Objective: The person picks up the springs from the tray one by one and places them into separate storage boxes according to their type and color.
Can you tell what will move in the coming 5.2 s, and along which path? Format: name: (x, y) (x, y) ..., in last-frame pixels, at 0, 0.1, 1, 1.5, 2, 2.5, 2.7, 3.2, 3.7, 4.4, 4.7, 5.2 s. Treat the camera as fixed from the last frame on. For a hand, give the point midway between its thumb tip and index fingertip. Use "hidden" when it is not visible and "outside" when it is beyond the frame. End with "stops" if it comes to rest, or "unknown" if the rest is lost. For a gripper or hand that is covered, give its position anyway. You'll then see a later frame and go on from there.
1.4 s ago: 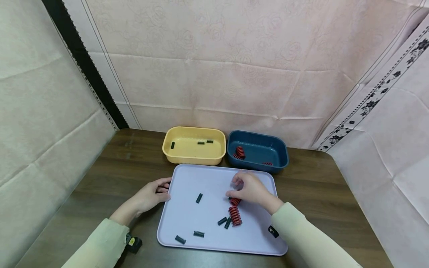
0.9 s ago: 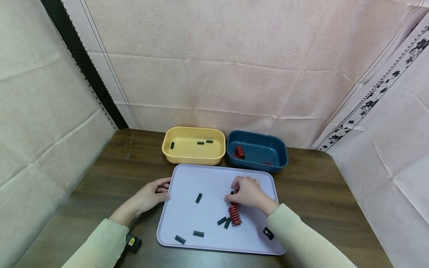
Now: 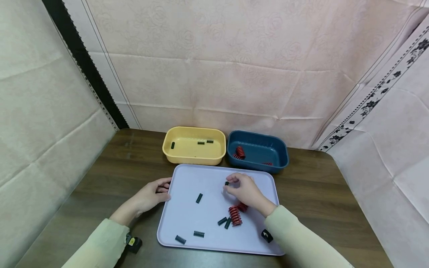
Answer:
small dark green spring: (227, 183) (227, 181) (219, 154) (220, 151) hidden hidden hidden hidden hidden hidden hidden hidden
large red spring: (243, 207) (243, 207) (243, 207) (243, 207) (243, 207) (243, 207) (243, 207) (243, 207) (244, 200) (246, 201) (246, 195) (254, 170)
right hand: (224, 184) (224, 181) (216, 154) (217, 151) (216, 151) (223, 165) (229, 173) (239, 195) (240, 202) (241, 204) (241, 198) (249, 170)

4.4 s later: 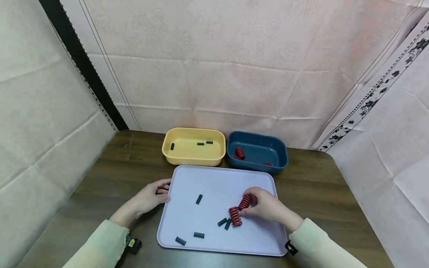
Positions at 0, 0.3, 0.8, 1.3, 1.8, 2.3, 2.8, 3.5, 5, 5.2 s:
large red spring: (245, 202) (245, 196) (253, 170) (261, 156) (260, 154) (248, 159) stops
right hand: (241, 204) (241, 198) (249, 171) (258, 154) (257, 152) (255, 153) (264, 167) (271, 191) (273, 196) (273, 195)

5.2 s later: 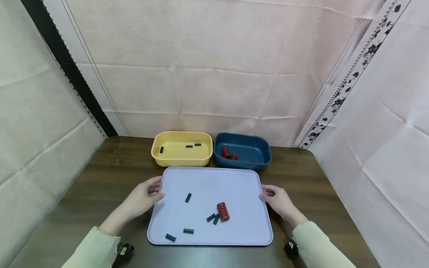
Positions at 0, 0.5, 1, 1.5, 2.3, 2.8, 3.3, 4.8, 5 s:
small dark green spring: (188, 198) (188, 198) (188, 198) (188, 198) (187, 198) (185, 192) (175, 164) (182, 156) (182, 156)
left hand: (163, 186) (188, 193) (186, 198) (187, 198) (185, 199) (184, 194) (174, 166) (170, 155) (179, 163)

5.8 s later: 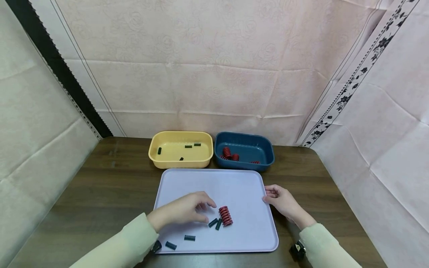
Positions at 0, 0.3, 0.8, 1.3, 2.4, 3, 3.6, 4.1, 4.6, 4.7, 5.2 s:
small dark green spring: (213, 223) (213, 223) (213, 223) (213, 222) (185, 171) (170, 156) (186, 148) stops
left hand: (211, 214) (213, 218) (213, 222) (213, 224) (184, 172) (168, 157) (175, 158) (201, 180) (220, 205) (222, 208) (224, 219)

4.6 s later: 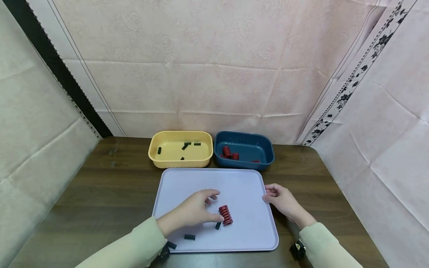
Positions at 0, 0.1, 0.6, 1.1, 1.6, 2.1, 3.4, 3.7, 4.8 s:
large red spring: (226, 215) (226, 215) (226, 215) (225, 214) (226, 214) (225, 213) (225, 151) (227, 151) (233, 154)
left hand: (220, 204) (222, 207) (224, 218) (225, 219) (226, 218) (224, 217) (224, 152) (225, 151) (224, 170)

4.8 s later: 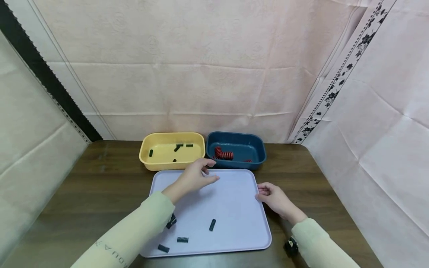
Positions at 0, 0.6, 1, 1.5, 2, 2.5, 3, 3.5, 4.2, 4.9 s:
small dark green spring: (212, 225) (212, 225) (212, 225) (213, 223) (212, 220) (204, 202) (183, 170) (162, 154) stops
left hand: (216, 171) (214, 208) (213, 221) (213, 227) (213, 223) (205, 204) (185, 171) (165, 154) (163, 155) (183, 191)

